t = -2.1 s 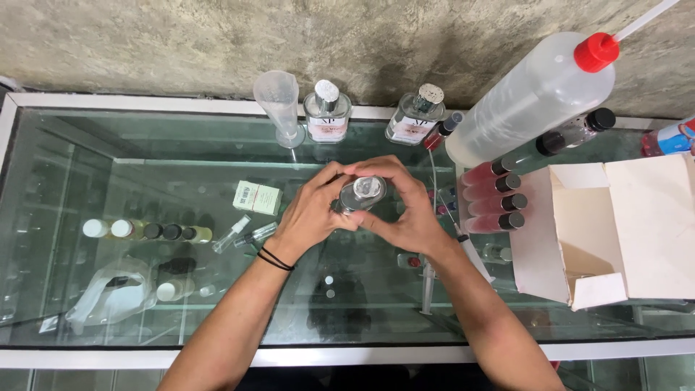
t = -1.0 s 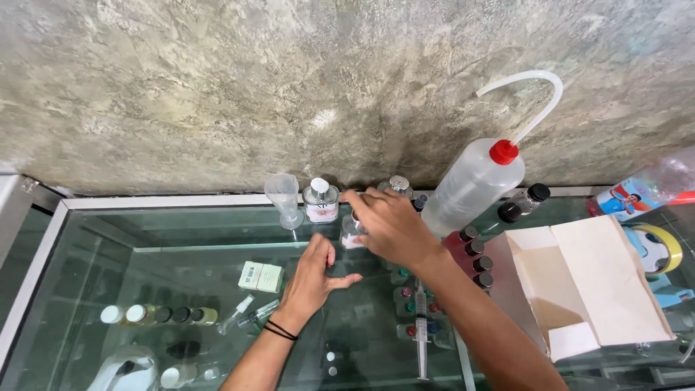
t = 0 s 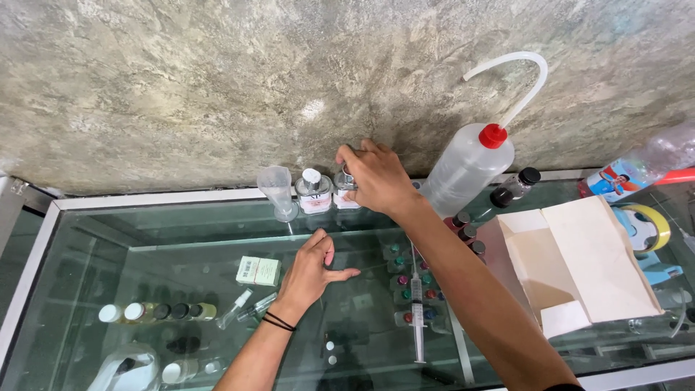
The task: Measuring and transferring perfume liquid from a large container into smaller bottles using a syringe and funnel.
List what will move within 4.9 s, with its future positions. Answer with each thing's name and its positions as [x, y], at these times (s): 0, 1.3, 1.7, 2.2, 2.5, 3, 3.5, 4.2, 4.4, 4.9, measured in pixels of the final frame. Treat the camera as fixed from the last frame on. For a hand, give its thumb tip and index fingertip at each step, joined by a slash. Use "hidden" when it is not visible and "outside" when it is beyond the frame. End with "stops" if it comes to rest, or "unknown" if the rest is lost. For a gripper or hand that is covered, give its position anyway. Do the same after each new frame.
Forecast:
plastic syringe with long tube tip: [417, 306] [393, 299] [373, 280] [382, 269] [383, 269] [385, 272] [451, 249] [400, 205] [392, 196] [390, 181]
translucent conical measuring cup: [278, 192] [278, 192] [278, 192] [276, 190] [291, 207] [324, 222] [340, 236] [356, 243] [355, 247] [354, 253]
left hand: [356, 273]/[324, 265] [337, 242]/[325, 262] [299, 238]/[301, 247] [295, 216]/[268, 189] [313, 226]/[292, 218] [332, 251]/[318, 209] [350, 268]/[342, 245] [348, 273]/[350, 248] [355, 281]/[350, 255] [356, 286]/[349, 264]
right hand: [350, 200]/[345, 165] [386, 287]/[379, 294] [359, 285]/[356, 283] [367, 270]/[372, 269] [367, 271]/[373, 268] [369, 274]/[375, 274] [473, 269]/[456, 244] [386, 207]/[395, 181] [378, 197]/[461, 154] [374, 184]/[435, 129]

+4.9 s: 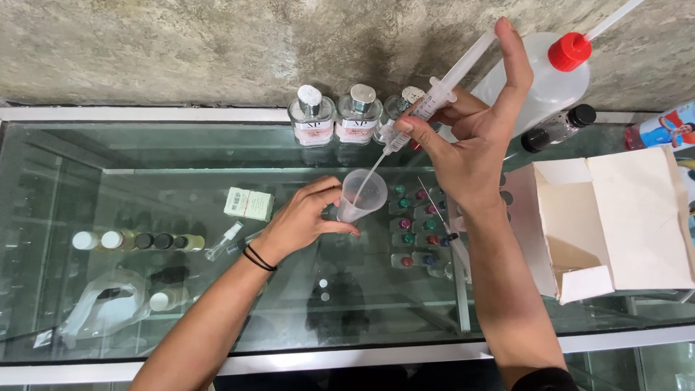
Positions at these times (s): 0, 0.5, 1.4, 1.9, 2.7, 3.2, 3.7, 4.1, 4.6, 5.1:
plastic syringe with long tube tip: [419, 112] [416, 114] [411, 120] [394, 122] [396, 121] [402, 121] [396, 120] [397, 122] [401, 122] [422, 120]
left hand: [359, 235]/[352, 210] [347, 226]/[334, 212] [351, 222]/[334, 211] [348, 222]/[352, 196] [357, 227]/[346, 212] [357, 232]/[354, 217] [357, 231]/[347, 222] [359, 231]/[350, 226] [358, 231]/[349, 225] [359, 234]/[360, 221]
right hand: [398, 115]/[500, 35] [394, 118]/[481, 57] [396, 130]/[444, 98] [385, 128]/[419, 77] [401, 112]/[427, 70] [424, 99]/[421, 91] [407, 113]/[414, 91] [408, 115]/[416, 86] [413, 113]/[426, 71] [446, 107]/[493, 31]

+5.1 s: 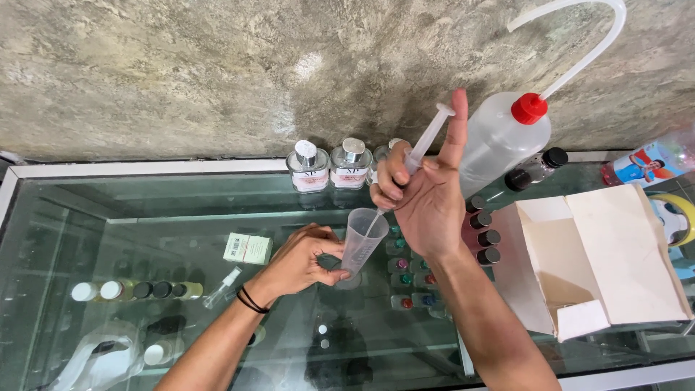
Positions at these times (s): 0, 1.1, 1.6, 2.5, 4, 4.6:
plastic syringe with long tube tip: [404, 171] [397, 178] [375, 189] [385, 189] stops
left hand: [354, 276]/[355, 263] [352, 275]/[350, 263] [352, 276]/[352, 263] [351, 277]/[355, 258] [351, 276]/[341, 268] [352, 276]/[342, 269]
right hand: [423, 159]/[457, 96] [414, 167]/[421, 147] [384, 168]/[390, 160] [397, 177]/[402, 160] [395, 189]/[408, 157] [396, 189]/[415, 146]

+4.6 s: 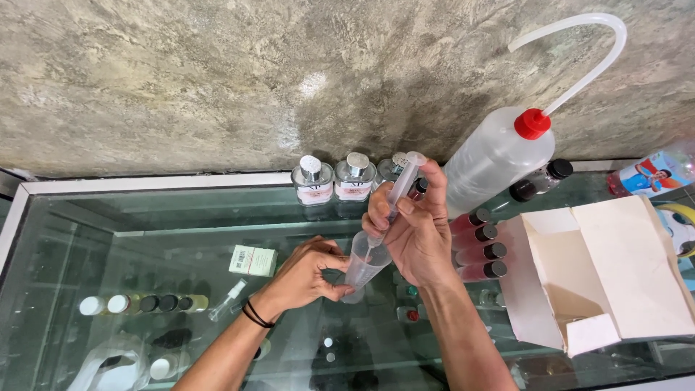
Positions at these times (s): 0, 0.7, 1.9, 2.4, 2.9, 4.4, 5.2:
plastic syringe with long tube tip: [391, 204] [465, 203] [384, 206] [391, 205] [407, 200] [452, 217] [415, 207]
left hand: [357, 290]/[347, 284] [356, 293]/[364, 278] [358, 291]/[358, 278] [357, 290]/[358, 276] [356, 291]/[356, 278] [356, 286]/[338, 283] [354, 287]/[355, 274]
right hand: [401, 204]/[419, 162] [473, 186]/[500, 165] [400, 180]/[395, 177] [404, 185]/[405, 180] [421, 188]/[400, 194] [483, 192]/[468, 225] [436, 193]/[413, 206]

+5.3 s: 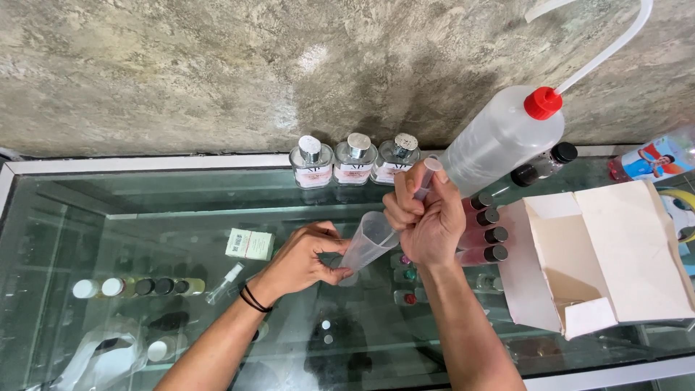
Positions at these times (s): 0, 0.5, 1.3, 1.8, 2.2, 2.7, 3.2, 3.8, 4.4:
plastic syringe with long tube tip: [420, 190] [444, 193] [459, 207] [426, 195] [423, 192] [432, 197] [444, 196] [475, 205] [452, 215]
left hand: [354, 272]/[353, 259] [355, 273]/[338, 268] [355, 274]/[356, 262] [354, 272]/[346, 265] [353, 274]/[350, 265] [357, 272]/[328, 271] [353, 278]/[364, 258] stops
right hand: [441, 175]/[415, 191] [474, 171]/[436, 194] [507, 183]/[477, 223] [448, 190]/[424, 196] [441, 177]/[420, 193] [459, 176]/[419, 176] [472, 172]/[431, 201] [518, 187]/[464, 235] [474, 197]/[459, 230]

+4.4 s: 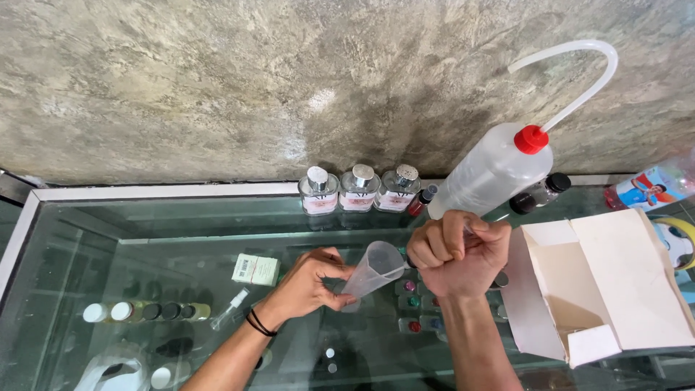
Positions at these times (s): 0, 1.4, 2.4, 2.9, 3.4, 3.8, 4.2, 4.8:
plastic syringe with long tube tip: [451, 241] [449, 228] [425, 235] [386, 243] [405, 244] [388, 237] [376, 241] [371, 242]
translucent conical measuring cup: [372, 272] [380, 267] [366, 275] [363, 283] [367, 276] [360, 281] [350, 280] [353, 282]
left hand: [356, 299]/[367, 282] [359, 293]/[365, 260] [352, 294]/[358, 259] [362, 308]/[355, 271] [355, 296]/[353, 274] [351, 301]/[346, 275] stops
right hand: [470, 224]/[458, 255] [486, 201]/[459, 234] [451, 228]/[419, 239] [398, 229]/[375, 242] [424, 227]/[391, 247] [405, 222]/[376, 222] [387, 234]/[396, 208] [379, 241]/[392, 204]

